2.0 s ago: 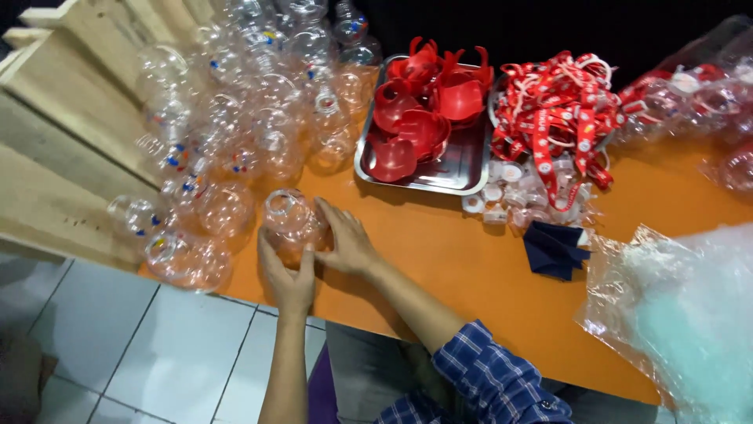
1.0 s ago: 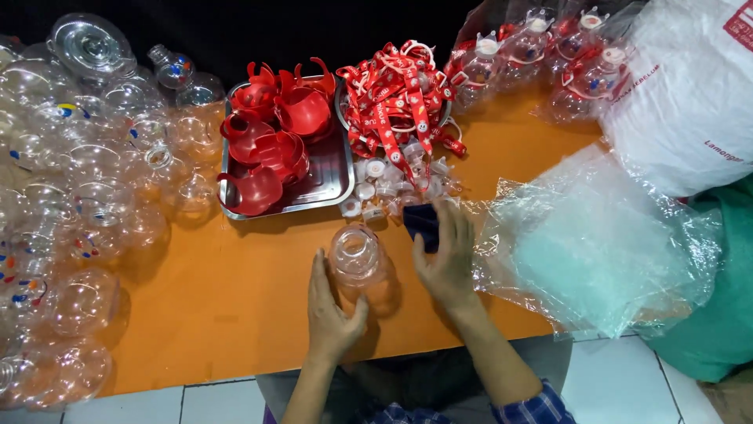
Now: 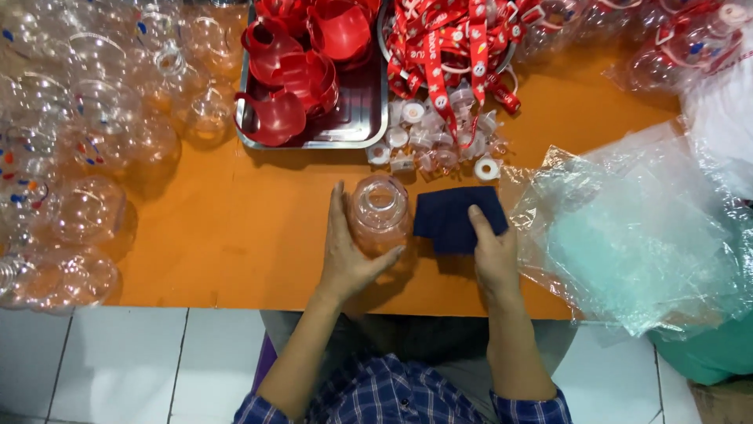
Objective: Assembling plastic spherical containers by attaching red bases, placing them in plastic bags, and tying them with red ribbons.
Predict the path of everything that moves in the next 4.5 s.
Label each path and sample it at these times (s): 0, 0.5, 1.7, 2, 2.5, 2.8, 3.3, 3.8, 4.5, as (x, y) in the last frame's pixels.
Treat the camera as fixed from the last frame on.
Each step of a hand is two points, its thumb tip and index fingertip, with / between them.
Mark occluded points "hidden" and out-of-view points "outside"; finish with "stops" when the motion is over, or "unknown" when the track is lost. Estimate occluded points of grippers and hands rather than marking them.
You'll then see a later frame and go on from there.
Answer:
clear snowman-shaped plastic bottle: (380, 217) (382, 221) hidden hidden (401, 216) (410, 240) (399, 222) (394, 225) hidden
navy blue cloth: (458, 219) (405, 225) (395, 205) (397, 203) (436, 212) (417, 197) (409, 211) (417, 213) (399, 218)
left hand: (403, 254)/(335, 184) (411, 243)/(380, 186) (405, 230)/(394, 189) (407, 225)/(402, 195) (416, 240)/(407, 207) (415, 253)/(409, 220) (407, 224)/(407, 217) (411, 233)/(411, 215) (401, 228)/(407, 220)
right hand: (468, 210)/(467, 202) (396, 235)/(404, 195) (371, 234)/(376, 193) (382, 226)/(379, 193) (405, 228)/(412, 187) (388, 216)/(384, 206) (400, 255)/(384, 215) (407, 249)/(406, 208) (381, 263)/(378, 224)

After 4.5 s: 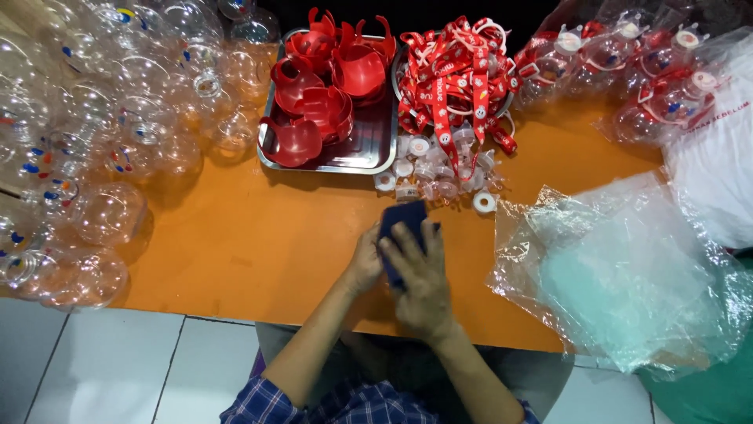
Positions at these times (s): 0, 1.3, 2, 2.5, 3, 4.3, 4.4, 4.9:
clear snowman-shaped plastic bottle: hidden (394, 243) (393, 242) (397, 237) (376, 188) (384, 200) (382, 192) (381, 206)
navy blue cloth: (401, 236) (414, 228) (413, 246) (419, 242) (400, 189) (409, 203) (404, 205) (410, 197)
left hand: (402, 247)/(409, 240) (405, 237)/(403, 235) (401, 230)/(406, 228) (400, 223)/(407, 225) (386, 191)/(365, 178) (383, 190)/(374, 157) (388, 192)/(372, 157) (385, 190)/(380, 169)
right hand: (383, 277)/(382, 240) (403, 265)/(404, 227) (403, 274)/(408, 246) (426, 259)/(412, 240) (402, 202)/(395, 185) (403, 207)/(400, 199) (389, 218)/(388, 204) (409, 202)/(401, 196)

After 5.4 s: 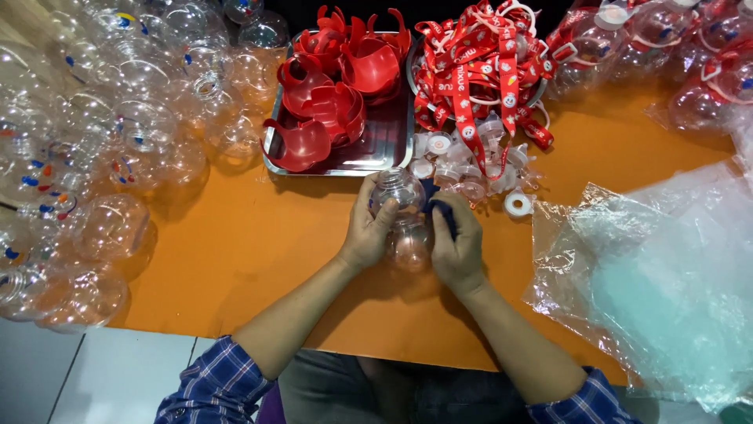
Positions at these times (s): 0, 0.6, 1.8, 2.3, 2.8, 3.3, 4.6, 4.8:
clear snowman-shaped plastic bottle: (405, 221) (403, 220) (355, 188) (355, 184) (390, 212) (363, 190) (385, 215) (392, 218)
navy blue cloth: (439, 207) (437, 210) (388, 219) (380, 218) (425, 217) (378, 229) (412, 233) (427, 218)
left hand: (396, 200)/(398, 177) (394, 199)/(398, 178) (324, 166)/(345, 154) (318, 161)/(340, 157) (356, 183)/(371, 175) (328, 164)/(362, 158) (367, 192)/(384, 170) (377, 197)/(384, 175)
right hand: (439, 207)/(428, 207) (435, 211)/(425, 209) (388, 256)/(375, 218) (386, 256)/(368, 219) (410, 235)/(404, 193) (388, 267)/(357, 231) (408, 246)/(399, 221) (426, 222)/(416, 213)

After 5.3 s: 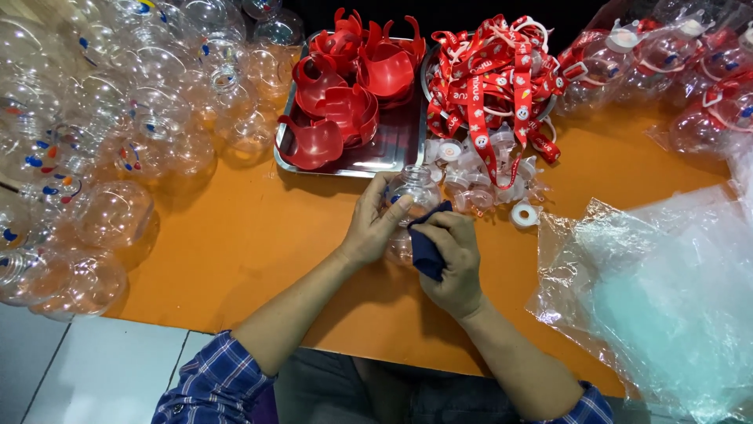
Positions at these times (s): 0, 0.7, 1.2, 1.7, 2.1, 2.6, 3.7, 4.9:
clear snowman-shaped plastic bottle: (409, 214) (418, 222) (422, 233) (419, 272) (417, 276) (422, 264) (426, 243) (428, 228)
navy blue cloth: (427, 239) (448, 213) (453, 225) (457, 220) (474, 227) (483, 230) (467, 232) (447, 221)
left hand: (410, 198)/(409, 179) (428, 231)/(423, 193) (433, 245)/(436, 211) (432, 256)/(432, 267) (426, 260)/(435, 266) (425, 249)/(439, 246) (446, 253)/(442, 206) (438, 252)/(421, 180)
right hand: (414, 247)/(413, 227) (449, 223)/(439, 191) (441, 225)/(431, 192) (471, 204)/(437, 202) (495, 217)/(455, 207) (497, 224)/(469, 208) (473, 249)/(457, 217) (451, 234)/(460, 188)

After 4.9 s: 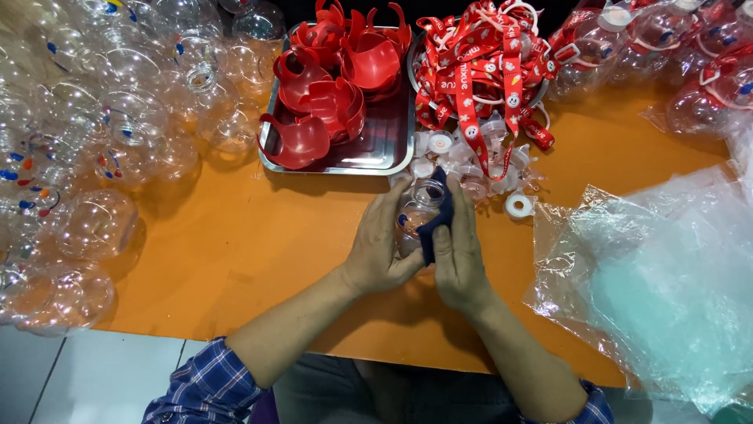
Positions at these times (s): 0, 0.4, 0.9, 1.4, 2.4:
clear snowman-shaped plastic bottle: (419, 224) (421, 228) (420, 239) (427, 252) (426, 235)
navy blue cloth: (438, 217) (449, 209) (441, 221) (444, 217) (455, 207)
left hand: (430, 249)/(410, 175) (430, 247)/(414, 178) (426, 260)/(424, 184) (424, 258)/(425, 175) (415, 258)/(415, 162)
right hand: (443, 230)/(450, 181) (460, 218)/(444, 182) (453, 224)/(441, 182) (461, 216)/(445, 191) (460, 210)/(452, 181)

